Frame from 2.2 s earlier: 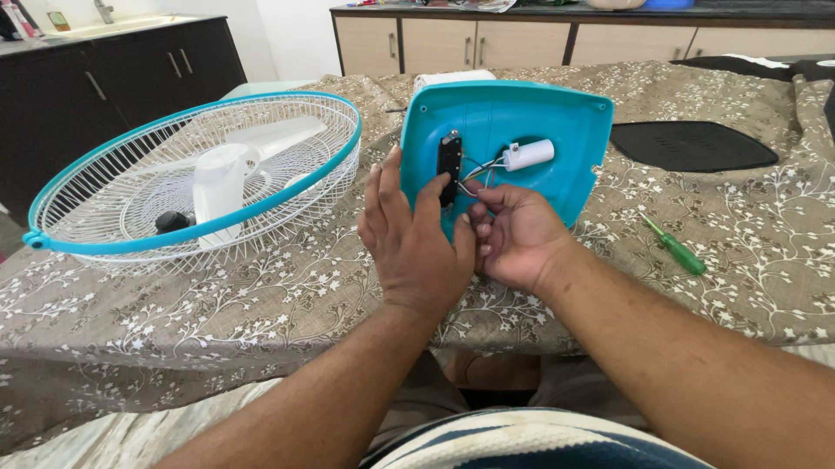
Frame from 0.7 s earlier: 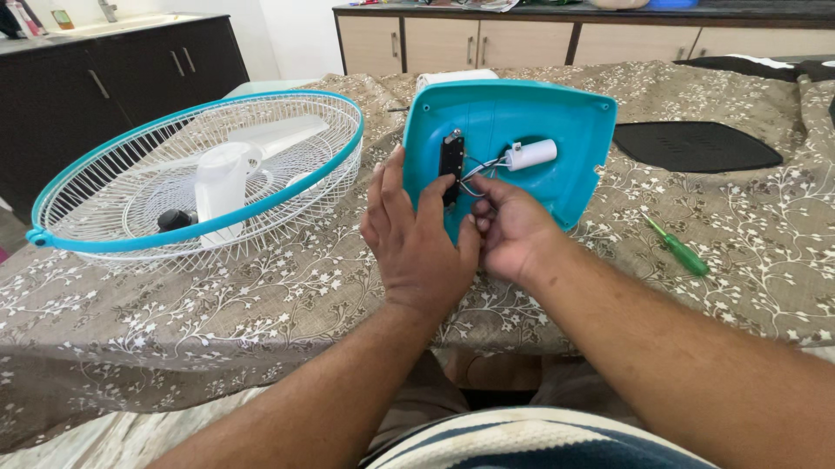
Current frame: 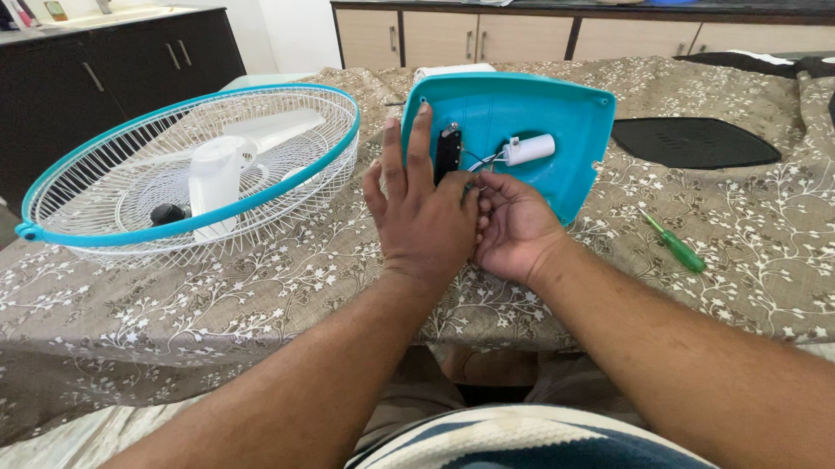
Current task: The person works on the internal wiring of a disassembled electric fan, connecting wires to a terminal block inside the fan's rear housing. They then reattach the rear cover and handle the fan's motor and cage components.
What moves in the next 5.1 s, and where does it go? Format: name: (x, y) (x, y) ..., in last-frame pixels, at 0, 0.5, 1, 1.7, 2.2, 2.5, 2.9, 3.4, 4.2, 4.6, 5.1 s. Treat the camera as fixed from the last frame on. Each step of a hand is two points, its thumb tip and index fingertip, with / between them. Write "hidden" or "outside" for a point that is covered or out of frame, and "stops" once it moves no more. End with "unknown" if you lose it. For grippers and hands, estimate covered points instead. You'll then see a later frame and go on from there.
left hand: (475, 189)/(463, 182) (471, 181)/(460, 184) (474, 167)/(464, 172) (432, 193)/(389, 161) (435, 192)/(390, 159) (437, 194)/(391, 164) stops
right hand: (483, 170)/(484, 186) (492, 173)/(487, 192) (482, 175)/(479, 164) (465, 174)/(470, 169) (466, 169)/(473, 169) (464, 165)/(468, 167) (464, 169)/(467, 172) (468, 167)/(471, 168) (464, 162)/(470, 171) (466, 166)/(468, 168) (475, 171)/(475, 166)

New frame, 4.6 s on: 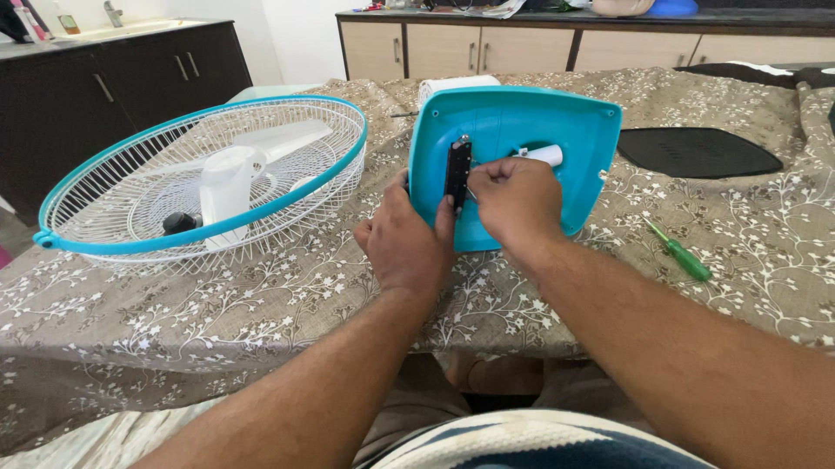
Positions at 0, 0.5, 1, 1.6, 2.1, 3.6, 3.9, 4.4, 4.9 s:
black vented base cover: (697, 151) (697, 151) (697, 151) (697, 151) (697, 151) hidden hidden (530, 162) (495, 225)
left hand: (448, 203)/(401, 173) (449, 204)/(400, 173) (446, 203)/(386, 165) (615, 276)/(608, 254) (648, 272)/(659, 234) (638, 268)/(637, 251) (575, 208)/(552, 171) (434, 196)/(442, 178) (420, 259)/(424, 250)
right hand: (472, 175)/(474, 177) (481, 180)/(480, 174) (496, 172)/(499, 166) (637, 158)/(639, 153) (671, 165)/(671, 160) unknown

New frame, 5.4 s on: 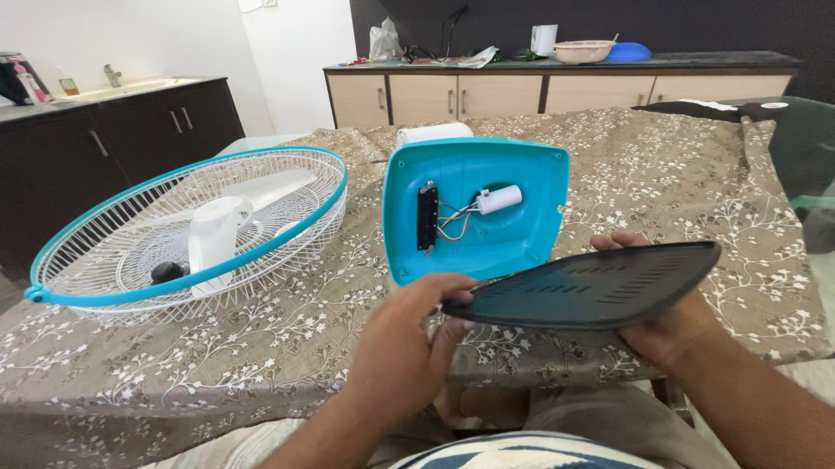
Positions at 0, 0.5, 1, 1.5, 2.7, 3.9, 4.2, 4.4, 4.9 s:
teal fan base with stand and white motor: (475, 210) (475, 210) (475, 210) (475, 210) (475, 210) (443, 137) stops
black vented base cover: (587, 287) (503, 208) (488, 218) (481, 216) stops
left hand: (467, 319)/(470, 289) (417, 248)/(399, 241) (412, 261)/(390, 257) (408, 262)/(380, 256) (389, 247)/(379, 228) (409, 155)/(416, 149) (407, 152)/(414, 160) (413, 157)/(412, 162) (433, 270)/(398, 231)
right hand: (633, 251)/(617, 240) (576, 227)/(589, 217) (554, 243)/(578, 216) (538, 247)/(573, 211) (538, 241)/(574, 213) (558, 148)/(540, 140) (557, 146)/(538, 145) (561, 149)/(542, 150) (527, 244)/(526, 229)

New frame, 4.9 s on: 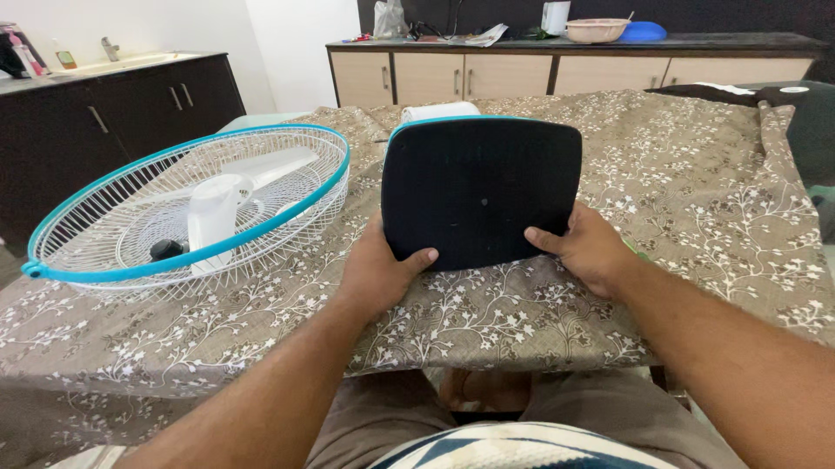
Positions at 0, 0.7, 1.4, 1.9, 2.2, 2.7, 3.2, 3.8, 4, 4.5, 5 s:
left hand: (434, 255)/(399, 215) (433, 255)/(394, 212) (425, 151)/(390, 135) (440, 134)/(406, 154) (434, 138)/(409, 153) (402, 124)/(394, 153) (423, 186)/(378, 153) (434, 267)/(419, 229) (432, 250)/(412, 221) (435, 253)/(406, 222) (416, 182)/(391, 166)
right hand: (531, 229)/(530, 215) (530, 229)/(527, 215) (584, 123)/(545, 137) (556, 122)/(541, 139) (554, 120)/(540, 133) (544, 117)/(536, 127) (534, 187)/(533, 179) (526, 240)/(524, 200) (534, 217)/(532, 196) (532, 223)/(529, 199) (558, 166)/(540, 172)

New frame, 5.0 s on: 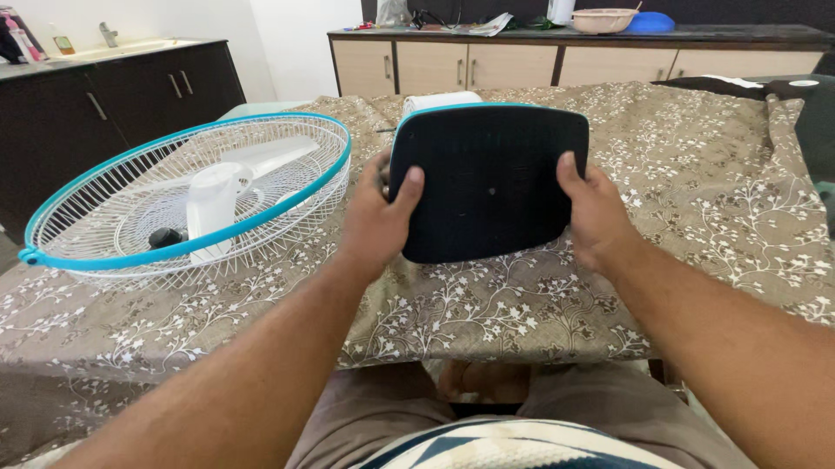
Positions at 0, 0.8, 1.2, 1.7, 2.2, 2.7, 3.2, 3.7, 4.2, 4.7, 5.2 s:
black vented base cover: (489, 185) (491, 183) (492, 183) (492, 184) (494, 184) (491, 187) (491, 187) (491, 187) (491, 187) (491, 187) (507, 180)
green screwdriver: (649, 251) (649, 251) (649, 251) (649, 251) (646, 252) (644, 252) (519, 288) (366, 233) (322, 231) (333, 252) (331, 257)
left hand: (419, 171)/(393, 154) (429, 142)/(416, 125) (435, 221)/(410, 193) (441, 239)/(419, 207) (435, 227)/(386, 193) (475, 262)/(461, 256) (494, 290)/(487, 292) (343, 246)/(346, 228) (321, 267)/(332, 243) (352, 265)/(340, 248) (452, 231)/(427, 231)
right hand: (563, 157)/(545, 163) (554, 137)/(551, 131) (543, 201)/(543, 190) (528, 229)/(538, 198) (583, 225)/(596, 216) (643, 262)/(658, 261) (508, 300)/(504, 280) (501, 299)/(512, 288) (501, 299)/(513, 290) (500, 299)/(512, 289) (508, 302)/(515, 293)

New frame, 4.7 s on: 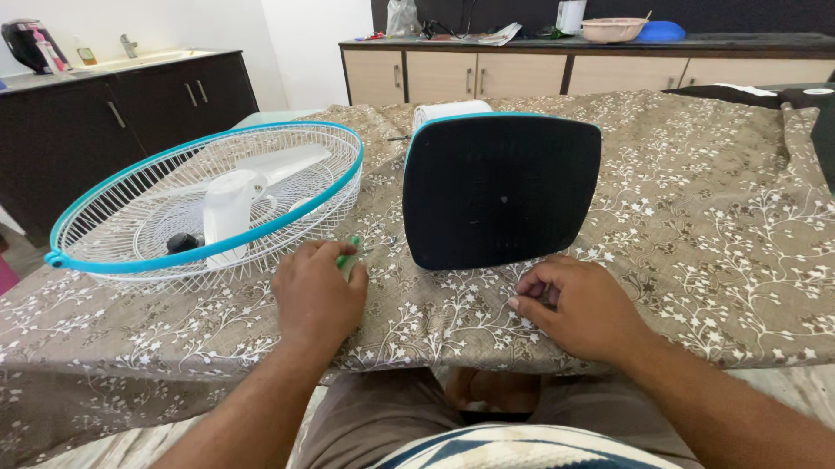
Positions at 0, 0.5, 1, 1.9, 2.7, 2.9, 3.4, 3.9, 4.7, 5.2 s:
teal fan base with stand and white motor: (457, 113) (456, 109) (519, 143) (550, 139) (557, 146) (559, 145) (558, 143) (622, 130) (648, 152) (641, 163)
black vented base cover: (501, 193) (516, 186) (589, 159) (611, 162) (615, 153) (618, 155) (621, 154) (763, 132) hidden hidden
left hand: (363, 269)/(351, 252) (462, 236)/(437, 235) (540, 212)/(513, 213) (508, 215)/(508, 202) (443, 153)/(419, 139) (439, 141)/(420, 145) (437, 148)/(421, 149) (467, 166)/(456, 173) (504, 218)/(489, 227) (481, 236)/(479, 246)
right hand: (509, 303)/(521, 294) (517, 307)/(524, 298) (549, 257)/(549, 261) (544, 223)/(624, 204) (519, 222)/(635, 166) (526, 223)/(633, 170) (539, 225)/(633, 168) (671, 212)/(718, 151) (731, 243)/(762, 224) (744, 236)/(771, 203)

